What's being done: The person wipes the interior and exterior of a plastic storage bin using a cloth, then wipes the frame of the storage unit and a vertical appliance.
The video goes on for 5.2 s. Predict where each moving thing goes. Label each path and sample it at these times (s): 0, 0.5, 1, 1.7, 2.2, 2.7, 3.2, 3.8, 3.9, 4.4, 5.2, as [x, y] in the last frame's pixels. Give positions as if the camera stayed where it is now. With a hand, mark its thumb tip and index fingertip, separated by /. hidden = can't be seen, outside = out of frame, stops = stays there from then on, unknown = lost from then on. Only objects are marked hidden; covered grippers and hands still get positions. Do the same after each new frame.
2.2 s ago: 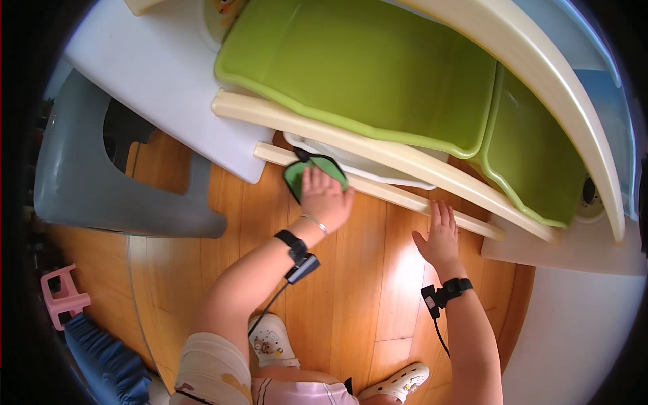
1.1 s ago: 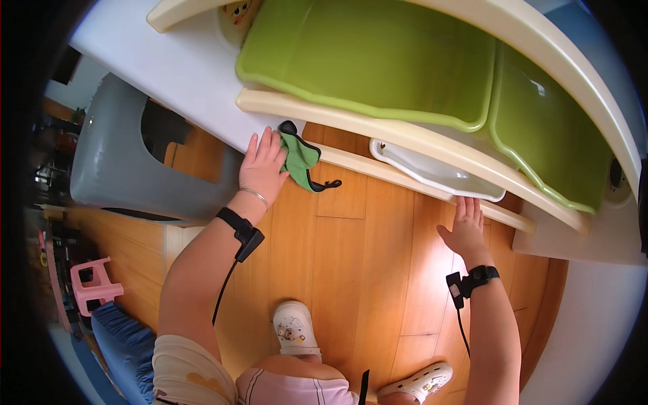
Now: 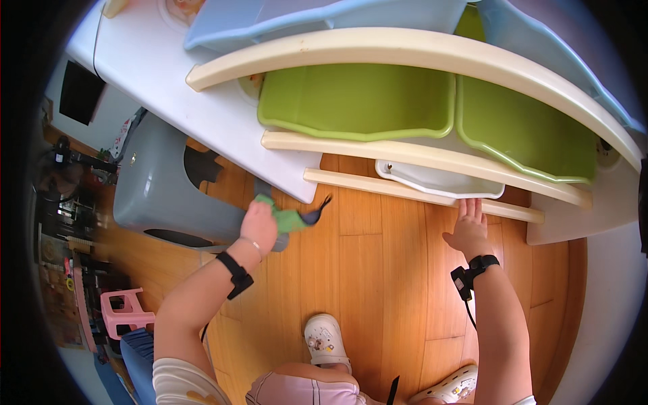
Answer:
green and gray cleaning cloth: [288, 216] [288, 167] [269, 177] [307, 195] [219, 137] [546, 225] [628, 145] hidden hidden [607, 118] [569, 40]
left hand: [266, 217]/[265, 206] [273, 169]/[251, 163] [276, 178]/[254, 169] [310, 192]/[291, 189] [240, 136]/[197, 131] [526, 209]/[554, 179] [601, 149]/[607, 116] unknown

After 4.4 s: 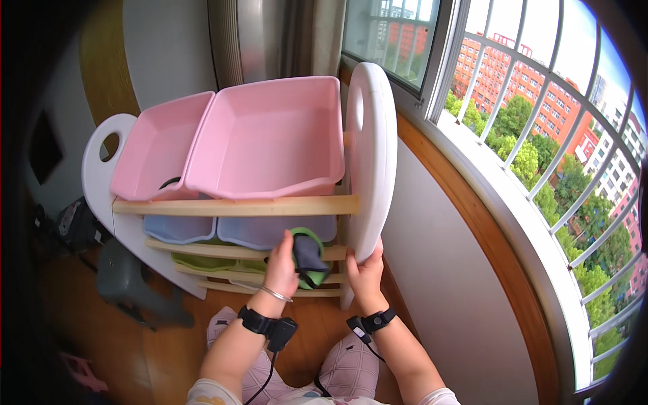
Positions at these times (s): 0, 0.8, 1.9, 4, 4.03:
green and gray cleaning cloth: [309, 257] [342, 183] [355, 196] [357, 296] [357, 299]
left hand: [280, 230]/[296, 235] [345, 196]/[351, 197] [364, 214]/[366, 204] [369, 300]/[368, 293] [370, 305]/[370, 299]
right hand: [340, 255]/[371, 230] [352, 247]/[371, 228] [356, 248]/[375, 236] [372, 257]/[376, 256] [372, 256]/[376, 255]

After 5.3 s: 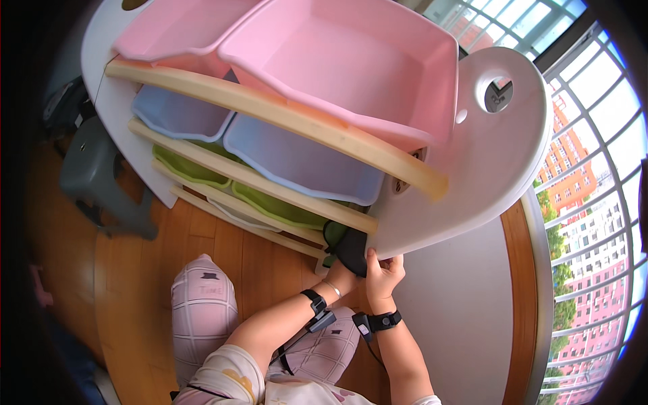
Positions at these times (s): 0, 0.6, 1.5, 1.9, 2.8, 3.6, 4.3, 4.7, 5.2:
green and gray cleaning cloth: [347, 246] [341, 272] [338, 263] [355, 263] [366, 255] [339, 266] [326, 280] [373, 249] [333, 273]
left hand: [366, 271]/[367, 257] [355, 286]/[355, 278] [353, 268]/[346, 266] [351, 259]/[352, 254] [319, 243]/[330, 223] [318, 248]/[332, 225] [316, 247]/[325, 223] [320, 250]/[326, 229] [318, 249]/[330, 226]
right hand: [375, 250]/[383, 248] [374, 270]/[377, 261] [343, 289]/[352, 278] [339, 272]/[363, 261] [367, 244]/[377, 226] [344, 250]/[345, 237] [323, 258]/[328, 243] [363, 243]/[381, 220] [324, 273]/[338, 261]

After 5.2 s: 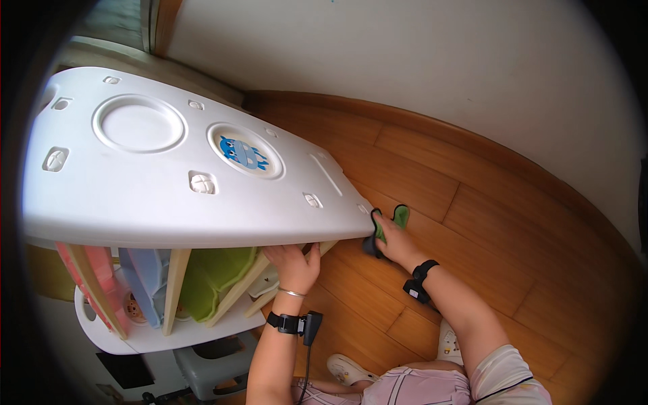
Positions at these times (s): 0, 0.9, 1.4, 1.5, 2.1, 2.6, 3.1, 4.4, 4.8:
green and gray cleaning cloth: [383, 229] [213, 217] [169, 241] [135, 231] [131, 239] hidden hidden [101, 110] [75, 85]
left hand: [315, 246]/[285, 222] [248, 251]/[209, 237] [224, 253]/[192, 235] [222, 252]/[192, 233] [228, 262]/[196, 236] [126, 309]/[124, 272] unknown
right hand: [375, 240]/[371, 212] [226, 247]/[167, 200] [191, 235]/[127, 184] [150, 225]/[95, 157] [148, 219]/[80, 163] unknown

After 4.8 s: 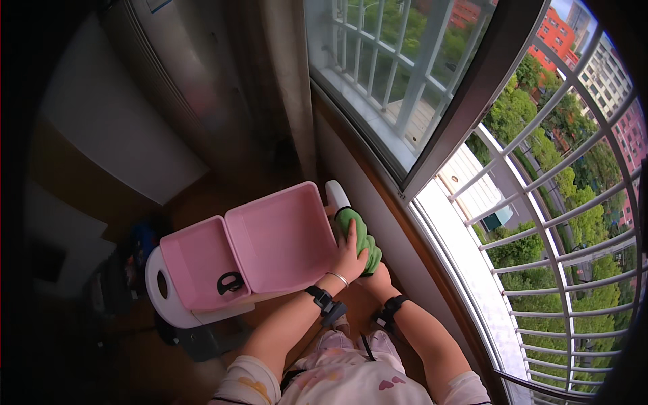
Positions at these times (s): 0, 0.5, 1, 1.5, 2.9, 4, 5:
green and gray cleaning cloth: [356, 237] [356, 240] [328, 280] [307, 285] [181, 168] [118, 5] outside
left hand: [367, 250]/[353, 218] [365, 254]/[363, 237] [310, 282]/[317, 280] [277, 285]/[280, 279] [178, 174]/[173, 155] [138, 98]/[126, 79] [154, 78]/[137, 67]
right hand: [353, 273]/[359, 263] [363, 249]/[366, 224] [356, 239]/[365, 215] [364, 226]/[373, 204] [185, 170]/[189, 163] unknown

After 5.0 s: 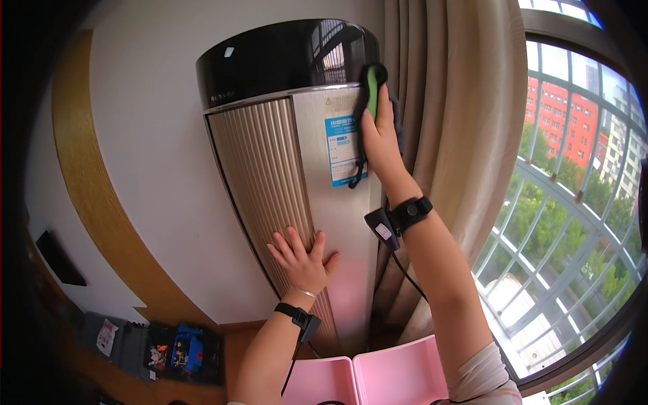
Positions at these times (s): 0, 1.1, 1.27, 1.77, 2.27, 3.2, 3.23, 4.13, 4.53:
green and gray cleaning cloth: [377, 106] [330, 230] [318, 224] [254, 179] [274, 149] [257, 181] [257, 173] [283, 275] [295, 251]
left hand: [336, 251]/[321, 229] [360, 260]/[340, 228] [347, 238]/[333, 226] [281, 176]/[254, 155] [315, 142]/[299, 105] [280, 176]/[245, 152] [292, 169]/[248, 140] [310, 278]/[267, 253] [320, 254]/[322, 234]
right hand: [361, 115]/[382, 84] [351, 238]/[359, 211] [349, 258]/[366, 235] [331, 264]/[358, 243] [331, 266]/[358, 244] [333, 269]/[359, 246] [335, 269]/[361, 246] [333, 271]/[360, 247] [345, 270]/[360, 247]

